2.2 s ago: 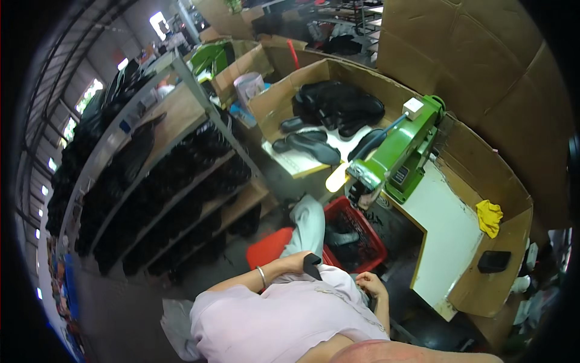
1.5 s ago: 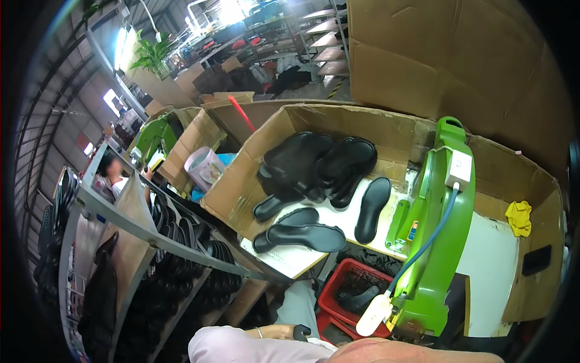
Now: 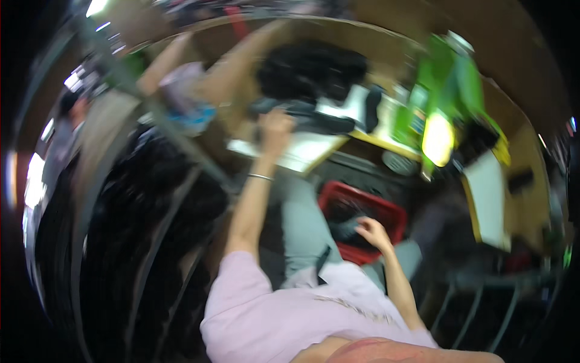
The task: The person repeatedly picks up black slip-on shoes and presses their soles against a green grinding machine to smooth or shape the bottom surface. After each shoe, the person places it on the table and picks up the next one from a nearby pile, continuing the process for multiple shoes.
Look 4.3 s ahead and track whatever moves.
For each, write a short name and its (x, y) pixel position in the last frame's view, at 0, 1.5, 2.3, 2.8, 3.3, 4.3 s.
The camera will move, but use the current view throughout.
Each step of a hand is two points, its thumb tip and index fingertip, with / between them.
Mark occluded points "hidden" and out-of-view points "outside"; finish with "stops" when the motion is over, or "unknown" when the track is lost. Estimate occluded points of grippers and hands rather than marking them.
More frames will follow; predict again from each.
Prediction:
black shoe sole: (313, 121) (401, 228) (424, 228) (444, 210) (418, 200) (412, 197)
left hand: (290, 131)/(294, 124) (403, 230)/(401, 213) (422, 219)/(422, 203) (422, 212)/(420, 192) (383, 202)/(381, 177) (375, 185)/(378, 165)
right hand: (358, 230)/(359, 220) (380, 267)/(385, 248) (426, 263)/(426, 253) (481, 205)/(481, 200) (456, 208)/(459, 204) (450, 203)/(452, 203)

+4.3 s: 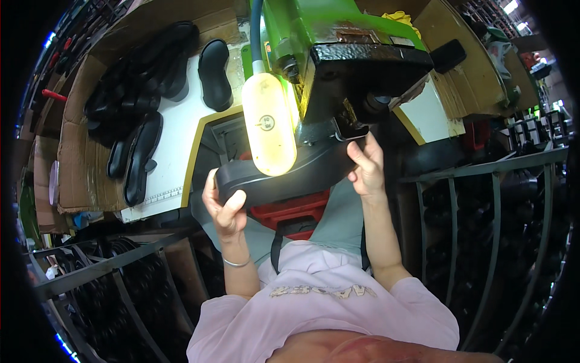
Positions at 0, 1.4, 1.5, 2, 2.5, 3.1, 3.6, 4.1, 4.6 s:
black shoe sole: (292, 175) (297, 172) (299, 171) (321, 162) (319, 184) (338, 158) (324, 161) (330, 162) (297, 179)
left hand: (239, 196)/(230, 165) (315, 166)/(292, 161) (298, 173)/(285, 158) (321, 170)/(311, 167) (315, 171)/(300, 179) (305, 172)/(295, 163) (281, 184)/(273, 166) (309, 166)/(293, 158) (267, 198)/(247, 203)
right hand: (350, 143)/(354, 137) (339, 153)/(342, 145) (325, 161)/(328, 148) (325, 171)/(329, 154) (328, 220)/(318, 198) (385, 136)/(387, 123) (366, 150)/(379, 121) (383, 138)/(384, 116) (338, 166)/(347, 135)

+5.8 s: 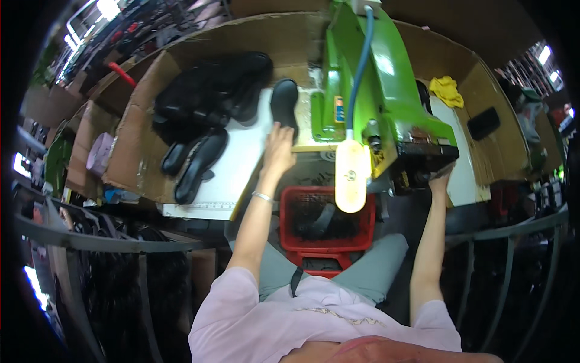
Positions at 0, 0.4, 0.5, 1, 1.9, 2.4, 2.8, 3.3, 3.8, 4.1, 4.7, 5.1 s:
black shoe sole: (285, 109) (283, 136) (273, 161) (382, 217) (408, 109) hidden hidden hidden hidden hidden hidden hidden
black shoe sole: (201, 165) (201, 165) (201, 165) (201, 165) (266, 213) (356, 228) (367, 228) (394, 206) (351, 212) (367, 206) (334, 213) (363, 204)
left hand: (289, 147)/(291, 131) (285, 176)/(289, 166) (281, 199)/(284, 188) (251, 209)/(251, 196) (254, 224)/(244, 219) (351, 239)/(349, 215) (365, 229)/(365, 212) (367, 219)/(361, 201) (311, 220)/(302, 204) (336, 216)/(321, 198) (298, 228)/(290, 212) (351, 212)/(337, 194)
right hand: (426, 154)/(437, 139) (403, 154)/(405, 145) (372, 182)/(372, 172) (376, 240)/(388, 221) (407, 124)/(414, 121) (363, 257)/(364, 247) (359, 266)/(361, 248) (439, 193)/(441, 179) (397, 203)/(407, 189) (416, 199)/(423, 190) (370, 207)/(380, 196) (390, 204)/(399, 196)

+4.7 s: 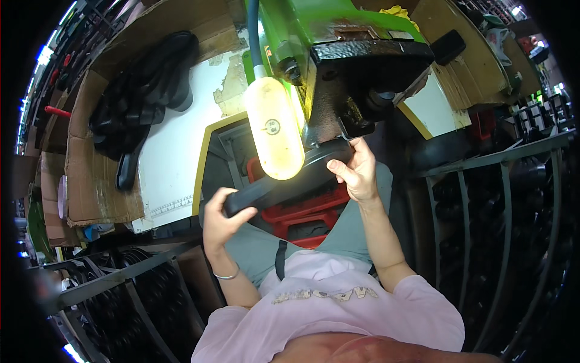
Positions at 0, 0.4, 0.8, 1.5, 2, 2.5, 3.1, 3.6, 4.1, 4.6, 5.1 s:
black shoe sole: (290, 180) (318, 161) (301, 175) (350, 169) (331, 163) (306, 174) (304, 178) (398, 66) (353, 23) (361, 22) hidden
black shoe sole: hidden hidden hidden hidden hidden hidden hidden hidden (140, 77) (147, 67) (124, 73)
left hand: (256, 208)/(242, 194) (307, 174)/(284, 158) (296, 191)/(287, 179) (329, 172)/(318, 158) (289, 180)/(279, 167) (283, 195)/(270, 186) (295, 199)/(284, 199) (204, 152)/(189, 144) (155, 95)/(139, 85) (154, 74)/(142, 74) (123, 97)/(112, 106)
right hand: (328, 161)/(338, 144) (352, 151)/(360, 139) (308, 172)/(315, 154) (387, 186)/(391, 172) (378, 152)/(387, 125) (328, 177)/(343, 144) (319, 179)/(337, 149) (407, 104)/(423, 87) (345, 48)/(356, 43) (360, 40)/(364, 43) (348, 51)/(353, 44)

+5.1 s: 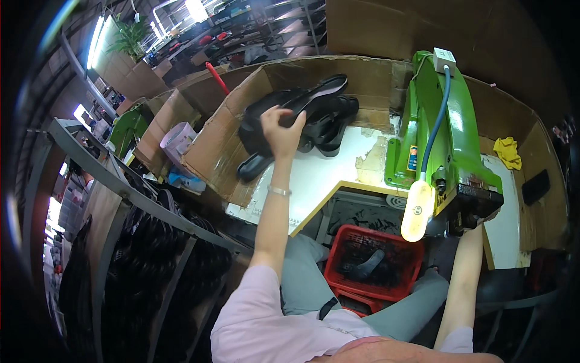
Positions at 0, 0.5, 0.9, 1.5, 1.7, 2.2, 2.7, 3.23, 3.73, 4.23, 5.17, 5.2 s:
black shoe sole: (310, 99) (371, 268) (408, 275) (440, 260) (440, 253) (412, 253) (439, 251) (405, 249) (403, 255) (417, 251) stops
left hand: (301, 116)/(289, 115) (352, 261)/(333, 263) (416, 273)/(419, 258) (416, 269)/(415, 254) (416, 263)/(414, 245) (377, 258)/(378, 236) (413, 260)/(410, 243) (363, 245)/(361, 225) (366, 265)/(361, 242) (383, 250)/(379, 232) (403, 265)/(394, 246) (407, 263)/(398, 243)
right hand: (466, 172)/(471, 167) (409, 283)/(416, 251) (380, 306)/(386, 291) (474, 264)/(483, 252) (479, 247)/(487, 233) (454, 254)/(468, 238) (480, 237)/(487, 225) (444, 253)/(455, 241) (447, 252)/(457, 243) (462, 251)/(466, 243) (445, 258)/(448, 254) (449, 256)/(450, 253)

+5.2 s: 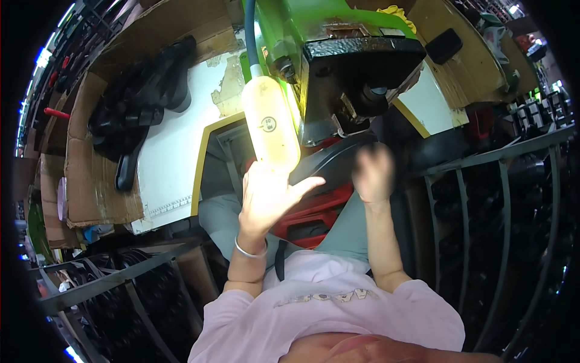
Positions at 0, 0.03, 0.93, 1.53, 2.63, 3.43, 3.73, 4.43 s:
black shoe sole: (322, 165) (322, 165) (308, 172) (347, 170) (356, 173) (355, 166) (349, 168) (335, 183)
left hand: (316, 183)/(293, 168) (319, 179)/(294, 163) (312, 176)/(307, 162) (327, 172)/(318, 158) (324, 173)/(325, 166) (312, 174)/(306, 162) (319, 175)/(312, 158) (303, 171)/(301, 163)
right hand: (364, 151)/(365, 145) (367, 148)/(367, 142) (315, 170)/(322, 155) (387, 186)/(392, 168) (384, 192)/(372, 179) (398, 174)/(403, 154) (386, 180)/(386, 162) (362, 210)/(361, 193)

